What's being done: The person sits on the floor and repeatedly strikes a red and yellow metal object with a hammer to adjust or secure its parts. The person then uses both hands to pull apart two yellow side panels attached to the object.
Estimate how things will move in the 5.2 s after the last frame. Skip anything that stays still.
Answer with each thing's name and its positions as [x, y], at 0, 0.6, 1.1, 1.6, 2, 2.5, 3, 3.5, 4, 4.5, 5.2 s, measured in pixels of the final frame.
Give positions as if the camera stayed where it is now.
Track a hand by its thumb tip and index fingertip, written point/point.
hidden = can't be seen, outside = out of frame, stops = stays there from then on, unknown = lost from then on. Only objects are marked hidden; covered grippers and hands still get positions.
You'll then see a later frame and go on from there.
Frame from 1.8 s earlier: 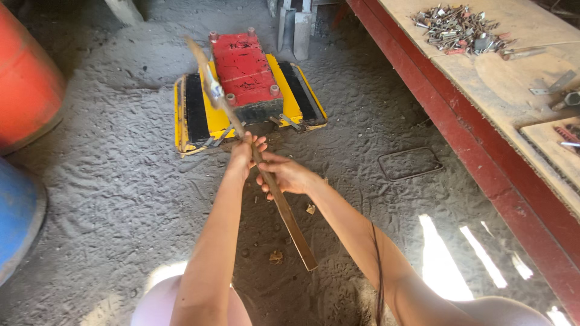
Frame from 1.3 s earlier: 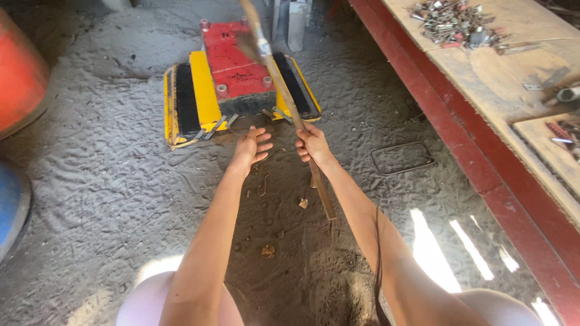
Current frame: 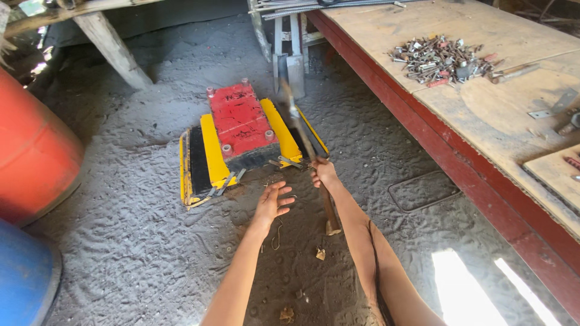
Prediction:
small broom with long wooden handle: [311, 152] [306, 155] [325, 171] [292, 163] [271, 172] [274, 178] [274, 181] [282, 175] [271, 182] [277, 179] [285, 184]
left hand: [274, 186]/[284, 183] [273, 183]/[282, 180] [282, 185]/[291, 180] [288, 187]/[296, 183] [289, 188]/[297, 184] [290, 192]/[297, 188] [286, 200]/[285, 196] [284, 193]/[284, 187] [283, 200]/[281, 194] [283, 199]/[283, 192] [287, 199]/[287, 192]
right hand: [314, 162]/[313, 157] [314, 175]/[311, 172] [335, 193]/[332, 185] [307, 201]/[302, 190] [296, 207]/[297, 215] [295, 213]/[296, 219] [290, 209]/[285, 213] [286, 199]/[285, 184] [284, 205]/[281, 184] [291, 205]/[291, 186] [297, 206]/[299, 189]

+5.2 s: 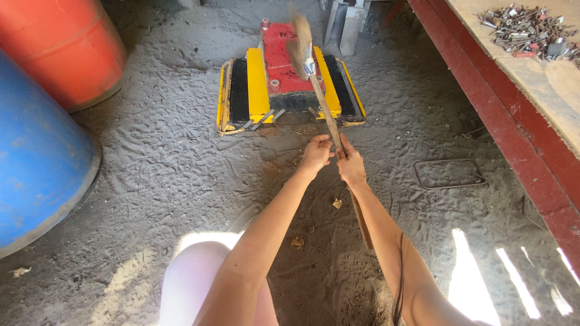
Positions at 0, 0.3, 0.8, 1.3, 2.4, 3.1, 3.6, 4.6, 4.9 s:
small broom with long wooden handle: [332, 127] [331, 123] [337, 122] [341, 121] [314, 126] [292, 139] [271, 141] [280, 161] [273, 150]
left hand: [329, 142]/[328, 137] [329, 143]/[328, 138] [329, 143]/[328, 138] [329, 144]/[329, 139] [311, 140]/[313, 139] [301, 142]/[292, 147] [283, 133]/[271, 130] [280, 130]/[273, 126] [279, 123]/[274, 118]
right hand: [338, 149]/[343, 135] [339, 151]/[343, 135] [341, 149]/[347, 133] [344, 151]/[349, 136] [328, 164]/[331, 147] [313, 173]/[313, 154] [284, 162]/[285, 161] [291, 179]/[289, 168] [286, 170]/[285, 154]

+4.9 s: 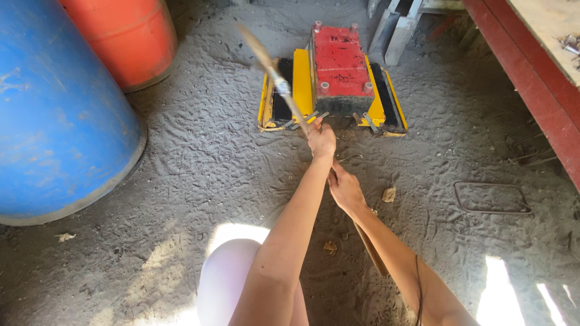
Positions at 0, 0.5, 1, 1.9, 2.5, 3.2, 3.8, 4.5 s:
small broom with long wooden handle: [315, 149] [315, 134] [301, 84] [364, 142] [380, 148] [392, 140] [392, 143] [382, 145]
left hand: [325, 124]/[319, 118] [316, 117]/[311, 111] [307, 111]/[305, 111] [365, 146]/[365, 147] [374, 151]/[371, 149] [372, 150]/[368, 146] stops
right hand: [328, 171]/[329, 155] [311, 143]/[310, 139] [308, 103]/[309, 87] [368, 154]/[372, 135] [380, 162]/[389, 145] [392, 152]/[401, 138] [394, 155]/[401, 142] [383, 162]/[389, 150]

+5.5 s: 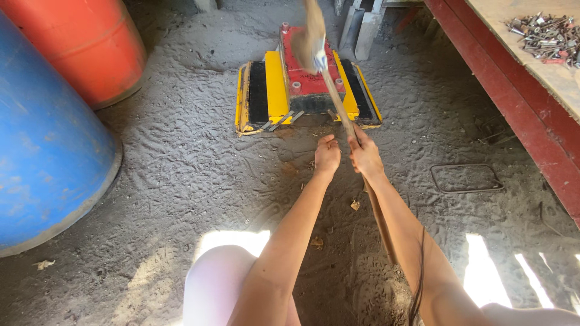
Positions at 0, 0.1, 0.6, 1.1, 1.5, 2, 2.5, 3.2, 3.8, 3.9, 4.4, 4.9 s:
small broom with long wooden handle: [349, 129] [346, 124] [343, 138] [340, 139] [357, 124] [363, 129] [372, 129] [386, 161] [406, 147] [402, 137] [366, 118] [396, 105]
left hand: [333, 141]/[331, 136] [331, 139]/[330, 134] [329, 147]/[328, 144] [330, 143]/[328, 139] [332, 145]/[331, 141] [336, 147]/[335, 142] [336, 148]/[336, 143] [341, 150]/[342, 145] [374, 169]/[373, 165] [387, 182]/[384, 182] [376, 173]/[374, 172] [392, 160]/[391, 156]
right hand: [349, 137]/[350, 122] [348, 135]/[351, 119] [343, 147]/[348, 134] [344, 154]/[347, 143] [358, 137]/[364, 125] [364, 141]/[364, 130] [373, 141]/[375, 132] [387, 166]/[388, 160] [399, 158]/[410, 152] [398, 145]/[400, 136] [369, 154]/[363, 152] [396, 129]/[396, 130]

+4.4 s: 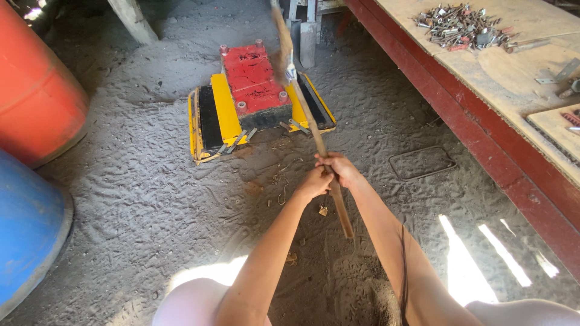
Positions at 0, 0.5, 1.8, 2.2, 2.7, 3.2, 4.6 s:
small broom with long wooden handle: [312, 124] [339, 106] [327, 102] [274, 146] [335, 155] [334, 162] [300, 161]
left hand: [332, 174]/[331, 174] [341, 160]/[341, 156] [317, 153]/[317, 148] [288, 148]/[292, 147] [315, 141]/[317, 144] [300, 142]/[301, 142] [297, 140]/[296, 134]
right hand: [322, 157]/[316, 156] [344, 128]/[344, 129] [331, 124]/[330, 112] [302, 173]/[294, 165] [338, 165]/[341, 158] [335, 180]/[338, 170] [315, 182]/[311, 171]

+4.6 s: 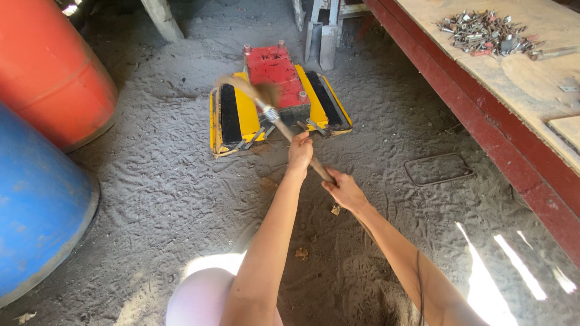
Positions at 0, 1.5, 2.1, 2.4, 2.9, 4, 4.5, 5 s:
small broom with long wooden handle: [311, 159] [245, 129] [244, 146] [232, 122] [240, 141] [283, 152] [275, 167] [262, 172]
left hand: [309, 139]/[308, 134] [261, 132]/[250, 126] [245, 137]/[238, 134] [239, 139]/[233, 136] [243, 138]/[237, 134] [278, 135]/[270, 126] stops
right hand: [325, 181]/[322, 170] [254, 154]/[252, 146] [235, 136]/[233, 138] [231, 122]/[231, 121] [235, 139]/[233, 139] [287, 168]/[286, 165] [287, 182]/[287, 187] [279, 194]/[280, 198]

